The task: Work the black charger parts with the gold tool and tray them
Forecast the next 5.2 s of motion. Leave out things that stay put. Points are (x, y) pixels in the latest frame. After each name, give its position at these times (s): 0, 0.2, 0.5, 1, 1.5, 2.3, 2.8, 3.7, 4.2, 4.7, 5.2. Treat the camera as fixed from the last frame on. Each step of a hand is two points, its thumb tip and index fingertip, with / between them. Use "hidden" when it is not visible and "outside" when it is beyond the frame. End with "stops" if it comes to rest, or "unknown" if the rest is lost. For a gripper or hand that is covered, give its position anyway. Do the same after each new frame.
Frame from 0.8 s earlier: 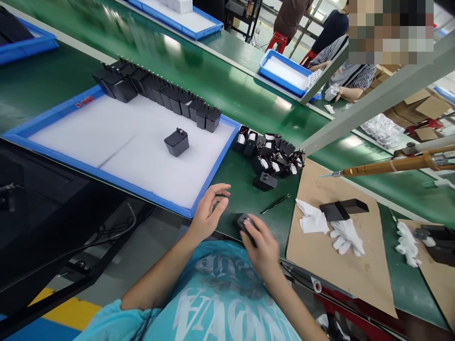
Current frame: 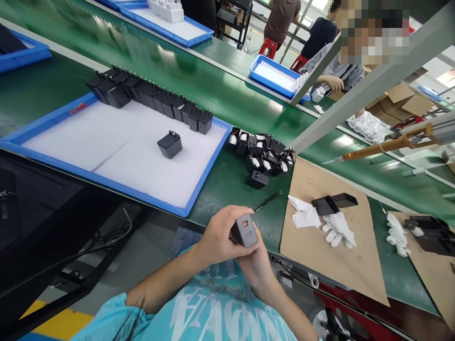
gold glue dispenser: (387, 146) (387, 146) (387, 146) (387, 146) (387, 146) (387, 146) (387, 146) (386, 173) (409, 216) (411, 212) (422, 200)
black charger: (244, 231) (243, 229) (241, 227) (234, 214) (229, 210) (168, 132) (160, 123) (143, 104) stops
black charger: (258, 180) (258, 180) (258, 180) (258, 180) (258, 180) (258, 180) (258, 180) (230, 185) (232, 203) (233, 207) (234, 211)
left hand: (256, 241)/(254, 212) (256, 242)/(250, 211) (253, 241)/(248, 210) (232, 221)/(237, 201) (231, 215)/(236, 196) (170, 141)/(163, 122) (166, 106)/(152, 88) (226, 192)/(246, 178) (234, 208)/(239, 192) (232, 201)/(233, 192) (239, 216)/(237, 201)
right hand: (251, 223)/(234, 223) (250, 225)/(230, 219) (249, 221)/(232, 223) (240, 224)/(241, 213) (257, 215)/(253, 210) (261, 215)/(258, 211) (291, 211)/(297, 203) (351, 177)/(359, 166) (355, 212)/(358, 186) (360, 218)/(344, 183) (358, 209)/(330, 180)

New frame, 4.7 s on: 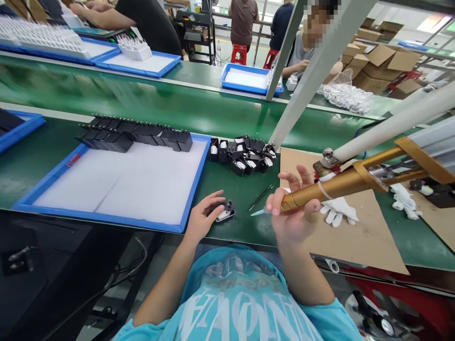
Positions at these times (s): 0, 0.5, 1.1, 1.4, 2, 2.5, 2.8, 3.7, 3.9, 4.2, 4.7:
gold glue dispenser: (341, 184) (333, 173) (333, 175) (330, 175) (330, 174) (337, 176) (343, 173) (344, 175) (342, 175) (343, 170) (344, 169)
black charger: (225, 213) (225, 216) (226, 218) (233, 216) (222, 208) (223, 202) (227, 201) (228, 206) (213, 201) (172, 170) (163, 163)
left hand: (223, 207)/(224, 198) (232, 220)/(228, 206) (233, 221)/(228, 208) (239, 219)/(235, 205) (228, 212)/(224, 201) (225, 200)/(228, 194) (225, 205)/(233, 190) (228, 201)/(228, 189) (206, 188)/(218, 184) (177, 170)/(169, 153) (214, 160)/(211, 136)
right hand: (314, 198)/(300, 169) (300, 192)/(282, 170) (311, 195)/(290, 171) (306, 197)/(284, 171) (322, 192)/(295, 168) (328, 191)/(303, 173) (328, 191)/(305, 175) (330, 191)/(308, 179) (330, 190)/(312, 175) (327, 188)/(318, 170) (325, 188)/(320, 172)

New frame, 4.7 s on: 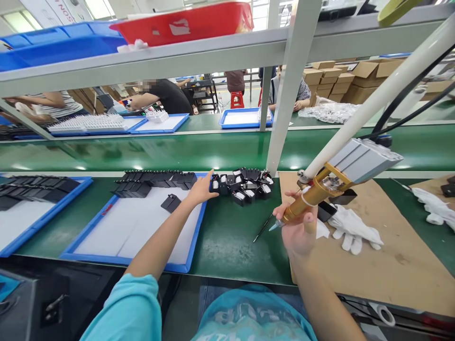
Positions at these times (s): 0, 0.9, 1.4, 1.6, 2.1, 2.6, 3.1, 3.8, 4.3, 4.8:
gold glue dispenser: (316, 193) (309, 198) (292, 206) (289, 207) (291, 209) (279, 211) (298, 201) (323, 151) stops
black charger: (215, 185) (231, 249) (231, 247) (232, 248) (232, 250) (238, 249) (231, 233) (240, 219) (235, 217) (246, 226)
black tweezers: (262, 228) (262, 228) (262, 228) (262, 228) (262, 228) (262, 228) (262, 228) (262, 228) (266, 224) (274, 220)
left hand: (217, 193)/(213, 173) (236, 263)/(235, 230) (236, 250)/(230, 239) (238, 252)/(232, 239) (238, 254)/(232, 241) (246, 251)/(240, 236) (237, 235)/(230, 226) (245, 223)/(240, 213) (243, 222)/(234, 213) (252, 232)/(245, 219)
right hand: (308, 213)/(302, 197) (299, 211)/(287, 192) (282, 221)/(265, 199) (280, 223)/(264, 199) (283, 225)/(267, 202) (275, 227)/(258, 210) (287, 218)/(279, 204) (280, 210)/(278, 199) (266, 227)/(262, 224) (270, 223)/(270, 218)

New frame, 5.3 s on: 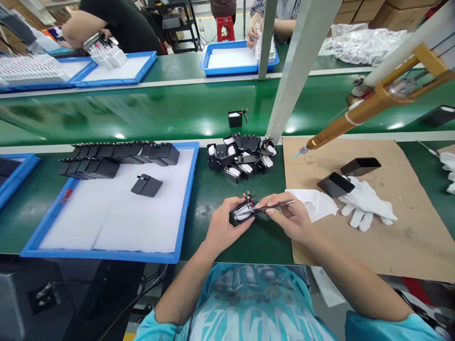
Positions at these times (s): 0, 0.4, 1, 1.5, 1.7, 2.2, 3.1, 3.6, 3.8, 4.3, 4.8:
gold glue dispenser: (366, 108) (366, 108) (366, 108) (366, 108) (366, 108) (366, 108) (366, 108) (393, 99) (393, 117) (399, 134) (399, 139)
black charger: (146, 186) (146, 186) (146, 186) (146, 186) (146, 186) (146, 186) (146, 186) (146, 186) (146, 186) (146, 186) (128, 172)
black charger: (242, 212) (243, 212) (231, 213) (219, 215) (218, 215) (219, 215) (222, 209) (224, 217) (222, 218) (173, 193) (140, 176)
black charger: (235, 118) (235, 118) (235, 118) (235, 118) (181, 118) (180, 155) (248, 201) stops
black tweezers: (273, 206) (274, 203) (284, 190) (283, 198) stops
left hand: (251, 217)/(243, 203) (251, 218)/(242, 203) (237, 216)/(231, 205) (228, 218)/(218, 195) (227, 221)/(218, 196) (226, 219)/(219, 198) (224, 207)/(231, 196) (230, 212)/(233, 200) (230, 212)/(235, 207) (185, 196)/(181, 185) (150, 176)/(143, 165)
right hand: (268, 211)/(269, 207) (269, 210)/(270, 206) (284, 182)/(286, 164) (217, 136)/(217, 129) (182, 122)/(183, 113) (193, 159)/(182, 153) (376, 129)/(450, 94) (326, 140)/(346, 110) (318, 154)/(341, 122) (315, 166)/(338, 138) (314, 167)/(337, 143)

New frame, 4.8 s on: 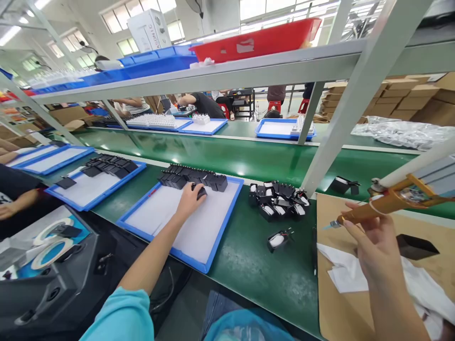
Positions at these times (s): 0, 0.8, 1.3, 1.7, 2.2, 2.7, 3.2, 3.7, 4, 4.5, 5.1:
gold glue dispenser: (384, 205) (391, 208) (392, 212) (387, 220) (341, 233) (329, 229) (319, 230) (329, 231) (352, 228) (367, 229) (374, 230)
black charger: (200, 192) (191, 184) stops
black charger: (278, 241) (278, 241) (241, 247) (247, 247) (251, 257) (252, 255) (258, 255) (253, 247) (251, 239) (254, 241) (255, 245)
left hand: (204, 194)/(203, 185) (278, 252)/(281, 222) (245, 254)/(242, 233) (255, 258)/(253, 236) (257, 260)/(249, 247) (259, 261)/(252, 247) (267, 260)/(258, 246) (260, 255)/(252, 243) (259, 244)/(257, 230) (253, 242)/(257, 225) (256, 246)/(256, 234)
right hand: (344, 221)/(366, 207) (343, 220)/(361, 210) (343, 221)/(359, 211) (348, 221)/(351, 211) (328, 246)/(304, 216) (327, 243)/(303, 223) (321, 247)/(296, 219) (340, 247)/(303, 222) (357, 244)/(321, 221) (364, 246)/(333, 225) (364, 247)/(333, 231)

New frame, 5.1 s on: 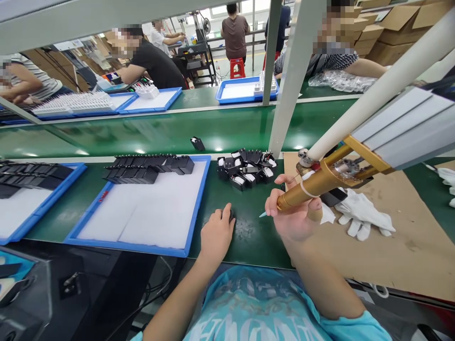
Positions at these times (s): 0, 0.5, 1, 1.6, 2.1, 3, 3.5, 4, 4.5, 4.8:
gold glue dispenser: (321, 180) (322, 176) (321, 177) (319, 180) (324, 174) (319, 174) (323, 170) (322, 173) (304, 187) (308, 185)
black charger: (231, 217) (215, 226) (167, 189) (161, 182) (156, 177) stops
black charger: (197, 143) (197, 143) (197, 143) (160, 136) (171, 128) (225, 236) (232, 222) (242, 225) (234, 227) (233, 230)
left hand: (233, 218)/(231, 207) (209, 213)/(220, 208) (174, 188)/(169, 181) (174, 148)/(165, 135) (175, 151)/(177, 142) (226, 238)/(229, 215) (241, 227)/(236, 200) (249, 233)/(249, 213) (243, 226)/(236, 216) (244, 230)/(237, 220)
right hand: (317, 196)/(291, 188) (317, 194)/(297, 181) (316, 194)/(294, 179) (327, 194)/(299, 168) (317, 194)/(296, 170) (310, 194)/(302, 173) (309, 192)/(303, 173) (308, 193)/(302, 175) (292, 208)/(276, 191) (292, 206)/(275, 189)

